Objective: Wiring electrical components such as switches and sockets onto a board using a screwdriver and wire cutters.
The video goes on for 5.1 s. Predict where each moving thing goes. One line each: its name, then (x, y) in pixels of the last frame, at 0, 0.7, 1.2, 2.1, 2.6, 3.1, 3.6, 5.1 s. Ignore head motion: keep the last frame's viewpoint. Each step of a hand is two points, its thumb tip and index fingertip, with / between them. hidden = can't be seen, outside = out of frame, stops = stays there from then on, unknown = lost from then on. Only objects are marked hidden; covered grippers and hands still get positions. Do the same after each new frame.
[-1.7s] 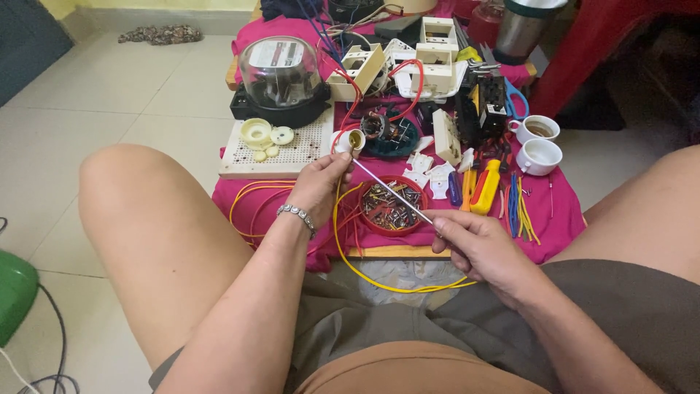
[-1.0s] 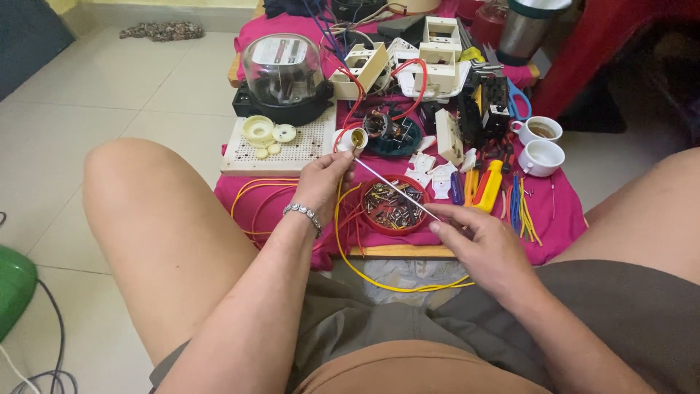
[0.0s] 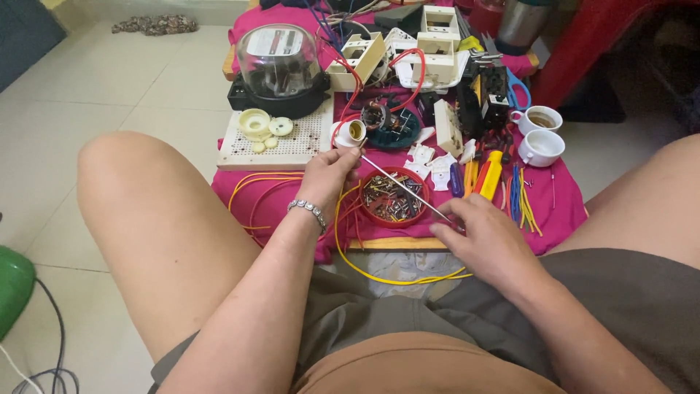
small brass plug pin: (362, 146) (372, 150) (375, 151) (376, 148) (375, 147) (376, 147) (378, 147) hidden
left hand: (357, 151)/(359, 155) (365, 157)/(366, 157) (369, 158)/(368, 156) (369, 157)/(367, 155) (368, 156)/(366, 153) (368, 156)/(367, 155) (371, 154)/(369, 152) (370, 184)/(364, 165)
right hand: (440, 234)/(439, 222) (444, 217)/(434, 226) (438, 228)/(441, 222) (441, 217)/(434, 222) (432, 223)/(438, 219) (428, 225)/(432, 215) (439, 218)/(430, 219) (442, 208)/(436, 217)

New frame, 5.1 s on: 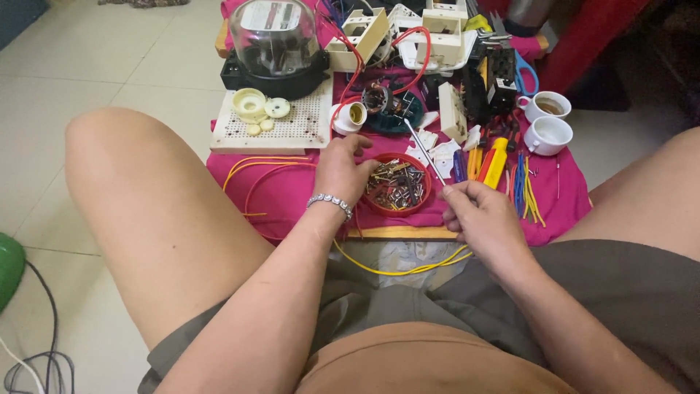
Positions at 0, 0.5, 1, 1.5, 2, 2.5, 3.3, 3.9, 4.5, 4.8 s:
long screwdriver with red handle: (443, 183) (439, 187) (432, 191) (426, 197) (427, 196) (424, 199) (421, 199) (421, 205) stops
small brass plug pin: hidden hidden (356, 143) (361, 127) (372, 136) (366, 127) (365, 123) (371, 123) (377, 124) (365, 120)
left hand: (374, 167)/(368, 147) (359, 170)/(356, 166) (353, 151)/(356, 148) (355, 130)/(354, 132) (367, 139)/(362, 145) (360, 128)/(360, 137) (359, 123)/(360, 132) (365, 124)/(364, 134) (368, 128)/(368, 137) (363, 124)/(362, 133)
right hand: (448, 192)/(442, 201) (447, 192)/(441, 201) (434, 211)/(431, 185) (430, 206)/(422, 192) (431, 205)/(423, 191) (429, 208)/(422, 195) (425, 208)/(417, 209) (428, 209)/(414, 215) (429, 217)/(417, 211) (428, 232)/(408, 200)

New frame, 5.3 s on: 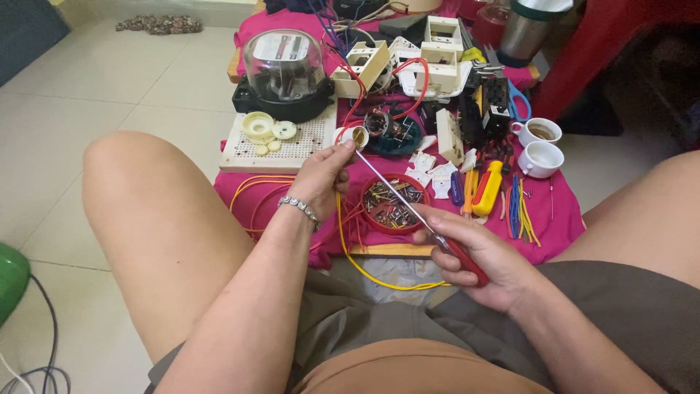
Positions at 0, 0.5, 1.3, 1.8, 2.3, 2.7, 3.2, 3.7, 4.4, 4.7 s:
small brass plug pin: (354, 140) (359, 144) (362, 148) (368, 147) (374, 151) (380, 155) (382, 155) (384, 157) stops
left hand: (352, 141)/(354, 151) (356, 145)/(355, 154) (356, 151)/(355, 160) (362, 154)/(360, 161) (369, 155)/(367, 161) (376, 160)/(373, 164) (379, 163)/(374, 166) stops
right hand: (433, 215)/(413, 203) (424, 236)/(417, 212) (427, 233)/(412, 243) (427, 237)/(418, 244) (430, 229)/(419, 237) (429, 230)/(420, 237) (427, 234)/(430, 227) (426, 230)/(424, 235) (429, 225)/(421, 239) (425, 230)/(423, 229)

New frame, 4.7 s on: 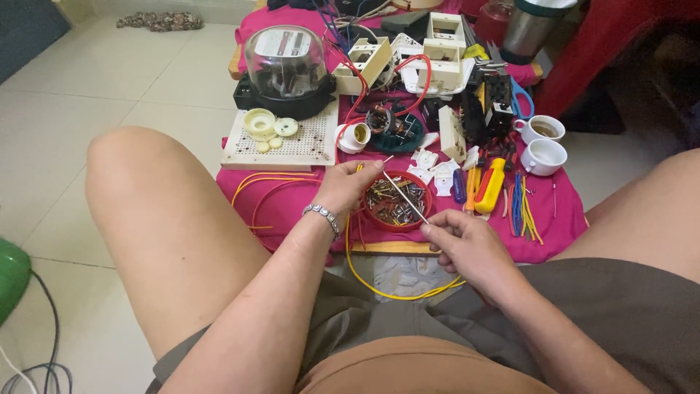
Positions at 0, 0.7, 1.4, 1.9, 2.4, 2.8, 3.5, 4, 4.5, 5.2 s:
long screwdriver with red handle: (428, 224) (432, 215) (435, 210) (434, 212) (430, 213) (431, 213) (432, 214) (450, 215) (449, 160) (419, 130)
pair of long yellow wires: (371, 287) (371, 289) (374, 284) (372, 288) (368, 291) (366, 280) (362, 259) stops
small brass plug pin: (388, 160) (376, 159) (374, 152) hidden hidden hidden hidden hidden hidden hidden
left hand: (383, 165)/(378, 169) (375, 165)/(368, 167) (370, 159)/(366, 158) (378, 172)/(372, 167) (378, 211)/(341, 182) (346, 211)/(340, 196) (349, 182)/(341, 165) (350, 164)/(354, 152) (356, 164)/(362, 152) (348, 150)/(350, 136)
right hand: (427, 230)/(425, 229) (434, 221)/(428, 226) (436, 217)/(431, 222) (435, 218)/(430, 224) (431, 218)/(429, 225) (430, 219)/(427, 225) (432, 220)/(428, 227) (446, 220)/(447, 203) (446, 156)/(439, 156) (419, 137)/(414, 134)

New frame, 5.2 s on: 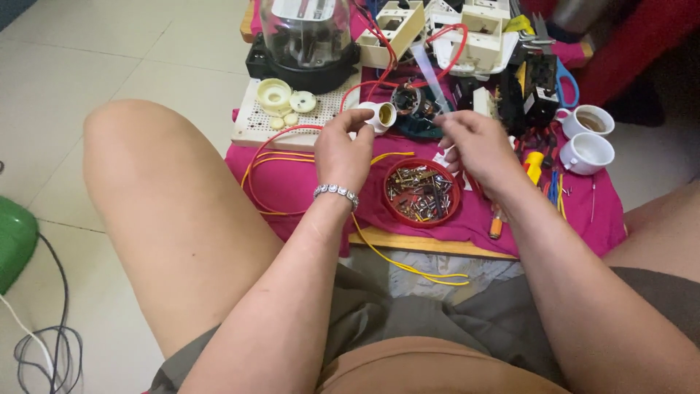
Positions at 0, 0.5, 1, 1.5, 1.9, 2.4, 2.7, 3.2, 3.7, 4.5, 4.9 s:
long screwdriver with red handle: (447, 113) (440, 110) (457, 105) (408, 152) (402, 176) (437, 170) (492, 174) (458, 159) (453, 139) (460, 142) (452, 147)
white two-pin plug with red cord: hidden hidden hidden (403, 67) (381, 92) (397, 91) (433, 114) (416, 152) (423, 150) (383, 111) (379, 107)
left hand: (369, 131)/(373, 116) (365, 127)/(371, 110) (365, 123)/(367, 105) (373, 110)/(341, 86) (385, 131)/(376, 115) (355, 123)/(353, 113) (370, 123)/(367, 116) (364, 120)/(362, 117) (359, 100)/(360, 80) (372, 121)/(366, 115) (370, 116)/(364, 110)
right hand: (447, 121)/(441, 117) (443, 118)/(437, 115) (455, 107)/(448, 107) (409, 154)/(403, 147) (404, 180)/(400, 181) (439, 176)/(434, 175) (471, 161)/(470, 174) (430, 159)/(426, 150) (428, 161)/(430, 150) (438, 154)/(438, 136) (434, 162)/(431, 146)

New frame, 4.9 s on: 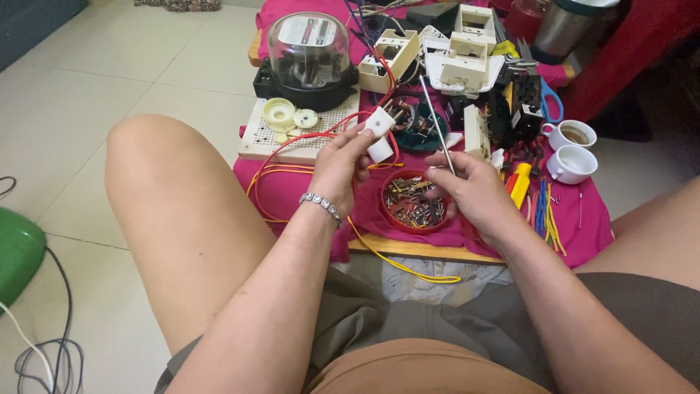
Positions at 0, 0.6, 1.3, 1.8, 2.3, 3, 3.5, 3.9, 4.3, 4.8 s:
long screwdriver with red handle: (448, 160) (445, 166) (463, 224) (453, 222) (450, 224) (449, 226) (449, 228) (451, 232) (455, 229) (457, 220)
white two-pin plug with red cord: (378, 123) (386, 145) (379, 152) (382, 149) (383, 152) (391, 156) (393, 157) (392, 161) (389, 164) (384, 155)
left hand: (370, 131)/(365, 126) (394, 155)/(378, 141) (380, 168)/(370, 149) (384, 164)/(374, 149) (385, 166)/(375, 148) (389, 170)/(389, 152) (390, 171)/(387, 153) (391, 173)/(386, 158) (389, 175)/(383, 162) (382, 169)/(381, 153)
right hand: (431, 174)/(429, 159) (444, 183)/(443, 159) (463, 247)/(465, 211) (459, 235)/(454, 211) (460, 228)/(447, 210) (461, 229)/(439, 219) (462, 241)/(439, 226) (457, 245)/(441, 229) (458, 250)/(455, 220) (461, 244)/(456, 216)

